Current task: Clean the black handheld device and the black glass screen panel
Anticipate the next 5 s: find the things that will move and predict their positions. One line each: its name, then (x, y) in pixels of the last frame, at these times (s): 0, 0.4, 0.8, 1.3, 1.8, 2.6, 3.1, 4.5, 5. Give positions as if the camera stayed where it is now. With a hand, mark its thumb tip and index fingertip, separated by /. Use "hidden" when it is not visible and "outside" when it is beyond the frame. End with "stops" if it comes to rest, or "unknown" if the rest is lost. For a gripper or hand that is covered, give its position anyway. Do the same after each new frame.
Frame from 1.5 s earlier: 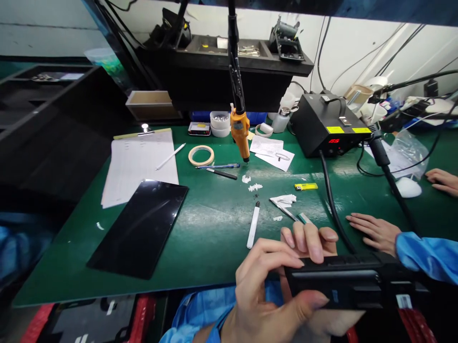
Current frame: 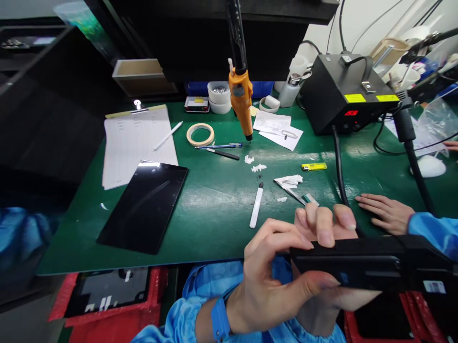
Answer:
black handheld device: (372, 265) (380, 271) (386, 277) (355, 264) (337, 261) (278, 268) (270, 268) (298, 238) outside
left hand: (345, 285)/(313, 247) (358, 302)/(323, 254) (369, 315)/(329, 257) (321, 286)/(306, 285) (327, 308)/(317, 315) (319, 327)/(272, 311) (304, 305)/(292, 324) (300, 269)/(289, 228) (269, 211)/(277, 206)

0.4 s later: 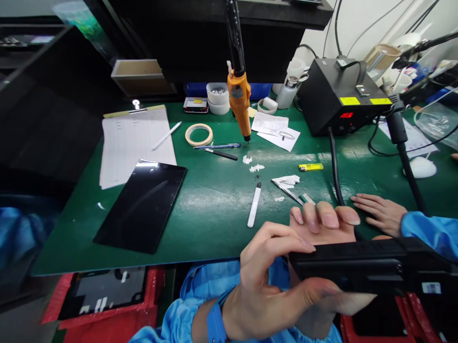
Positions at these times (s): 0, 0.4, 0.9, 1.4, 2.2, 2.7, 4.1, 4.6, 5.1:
black handheld device: (372, 268) (375, 269) (347, 258) (330, 256) (274, 263) (266, 263) (293, 235) (450, 196) hidden
left hand: (350, 294)/(317, 250) (359, 306)/(322, 252) (315, 281)/(301, 280) (320, 301)/(311, 308) (312, 318)/(268, 304) (299, 299)/(287, 317) (295, 263)/(285, 226) (266, 210)/(274, 205) (270, 186)/(275, 184)

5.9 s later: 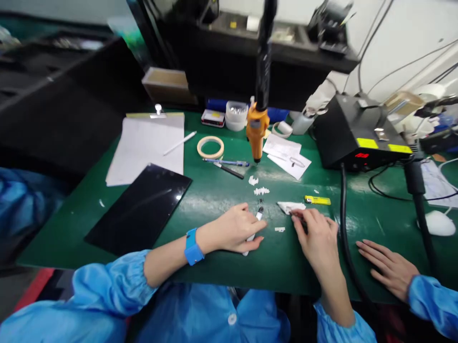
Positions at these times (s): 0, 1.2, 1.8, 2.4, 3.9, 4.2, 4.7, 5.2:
metal tweezers: (293, 216) (268, 229) (279, 222) stops
slim white hand tool: (253, 232) (266, 232) (277, 229) stops
left hand: (260, 235)/(258, 229) (254, 229)/(266, 230) (255, 233)/(265, 236) (251, 231)/(260, 233) (252, 229)/(263, 228) (254, 230)/(263, 226) (253, 229)/(264, 225) (258, 230)/(262, 225)
right hand: (297, 214)/(291, 213) (262, 226)/(269, 224) (283, 188)/(290, 190) (289, 162)/(295, 164) (317, 149)/(316, 151) (287, 150)/(290, 153) (287, 129)/(291, 131) (283, 121)/(287, 129)

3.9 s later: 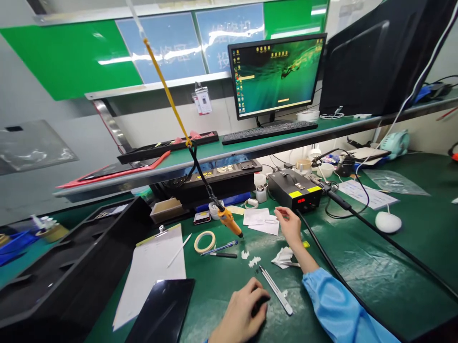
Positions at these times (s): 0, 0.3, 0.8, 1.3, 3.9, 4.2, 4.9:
black glass screen panel: (163, 313) (163, 313) (163, 313) (163, 313) (208, 285) (210, 277) (192, 307)
small white sticker: hidden hidden hidden hidden (195, 239) (197, 247) (214, 273)
left hand: (260, 307)/(269, 300) (262, 308)/(269, 298) (261, 307)/(268, 296) (264, 304)/(265, 295) (183, 257)/(198, 257) (193, 265)/(209, 270) (215, 312)/(207, 321)
right hand: (270, 208)/(272, 208) (257, 215)/(260, 216) (250, 201)/(254, 201) (243, 200)/(249, 203) (221, 270)/(225, 273) (231, 271)/(235, 282) (213, 272)/(213, 272)

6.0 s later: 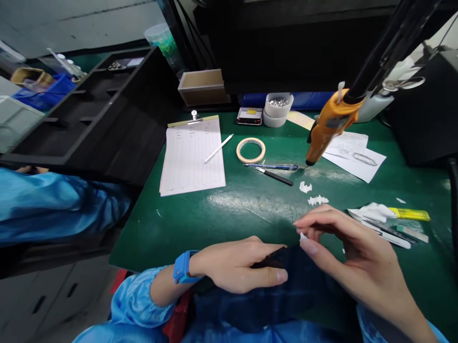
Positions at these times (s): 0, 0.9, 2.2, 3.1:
black glass screen panel: (276, 295) (269, 297) (279, 247) (276, 253)
small white sticker: (303, 236) (299, 229) hidden (344, 235)
left hand: (298, 287)/(272, 273) (298, 271)/(274, 267) (271, 213)/(274, 218) (278, 228)/(262, 238)
right hand: (298, 233)/(296, 229) (301, 220)/(301, 226) (281, 229)/(267, 219) (334, 221)/(324, 203)

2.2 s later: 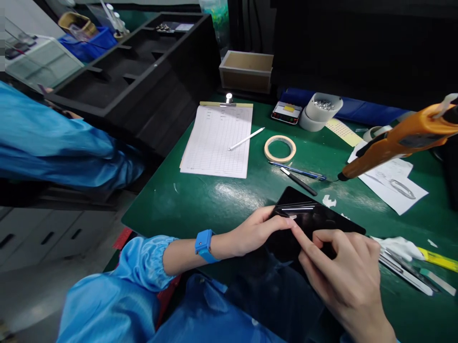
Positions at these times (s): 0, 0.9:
left hand: (299, 222)/(298, 226) (308, 240)/(285, 243)
right hand: (306, 240)/(291, 225) (376, 250)/(386, 230)

